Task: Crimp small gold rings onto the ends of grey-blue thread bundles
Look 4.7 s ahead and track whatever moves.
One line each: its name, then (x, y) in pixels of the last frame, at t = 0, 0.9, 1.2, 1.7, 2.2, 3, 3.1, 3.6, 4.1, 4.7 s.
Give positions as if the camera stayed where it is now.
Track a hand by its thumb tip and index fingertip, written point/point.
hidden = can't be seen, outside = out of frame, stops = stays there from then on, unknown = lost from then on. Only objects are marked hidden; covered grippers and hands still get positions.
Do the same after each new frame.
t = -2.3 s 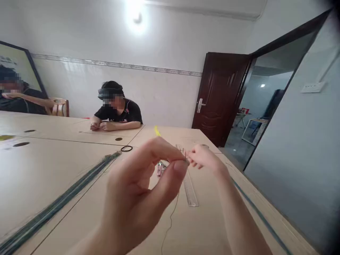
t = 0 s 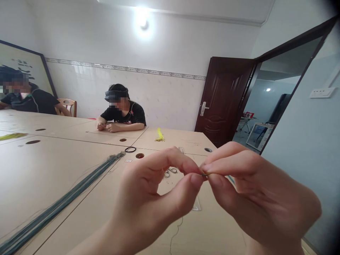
grey-blue thread with gold end: (182, 221) (181, 229) (181, 232) (182, 232) (183, 232) (184, 231) (184, 231) (184, 231) (184, 230) (183, 233)
left hand: (198, 173)/(199, 186) (199, 181)/(207, 194) (201, 186)/(207, 201) (200, 185)/(205, 200) (200, 186)/(207, 200) (203, 187)/(207, 200) (202, 187)/(206, 199) (201, 184)/(206, 196) (200, 185)/(204, 198) (194, 186)/(201, 198)
right hand: (203, 177)/(208, 186) (216, 167)/(214, 200) (214, 173)/(218, 201) (208, 174)/(215, 200) (209, 174)/(216, 201) (209, 176)/(218, 203) (208, 174)/(217, 203) (208, 174)/(217, 203) (206, 179)/(215, 204) (209, 174)/(212, 199)

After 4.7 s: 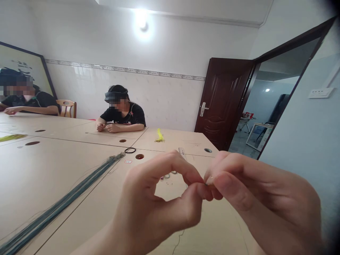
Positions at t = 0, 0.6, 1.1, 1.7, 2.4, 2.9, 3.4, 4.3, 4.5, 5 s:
left hand: (194, 186)/(201, 197) (195, 186)/(200, 197) (193, 184)/(201, 195) (196, 186)/(202, 197) (197, 189)/(206, 200) (197, 187)/(208, 199) (196, 187)/(205, 198) (199, 187)/(206, 197) (197, 187)/(208, 199) (195, 185)/(205, 197)
right hand: (208, 174)/(212, 199) (216, 182)/(213, 191) (216, 184)/(212, 189) (223, 171)/(218, 196) (213, 172)/(217, 208) (213, 178)/(222, 208) (215, 174)/(217, 206) (214, 178)/(221, 209) stops

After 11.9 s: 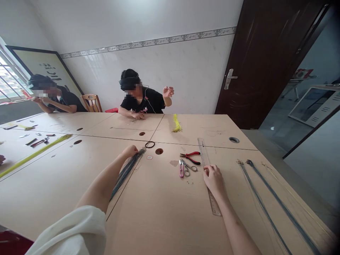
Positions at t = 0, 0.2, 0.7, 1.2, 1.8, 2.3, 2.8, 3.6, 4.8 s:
grey-blue thread with gold end: hidden hidden hidden hidden hidden hidden hidden (115, 176) (89, 170)
left hand: (140, 150)/(139, 149) (140, 151)/(139, 150) (139, 148)/(138, 147) (138, 147)/(137, 147) (139, 147)/(138, 147) (138, 147)/(138, 146) (137, 146)/(136, 146) (134, 143)/(133, 142) (100, 97)/(102, 98)

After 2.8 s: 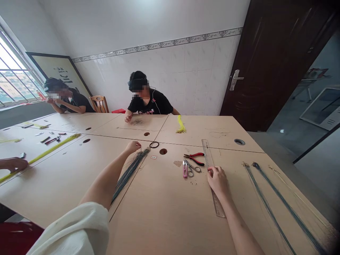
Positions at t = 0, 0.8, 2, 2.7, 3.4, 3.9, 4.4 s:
grey-blue thread with gold end: hidden (121, 174) (98, 167) (39, 121) (138, 172) (193, 201) outside
left hand: (142, 146)/(141, 146) (139, 143)/(138, 142) (110, 98)/(111, 99) outside/(7, 3) unknown

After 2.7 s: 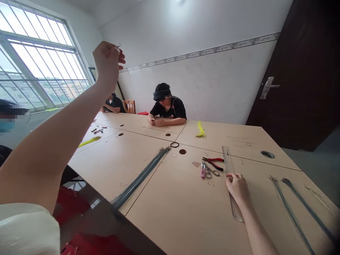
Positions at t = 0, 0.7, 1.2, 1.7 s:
grey-blue thread with gold end: (118, 113) (171, 157) (211, 190) (231, 226)

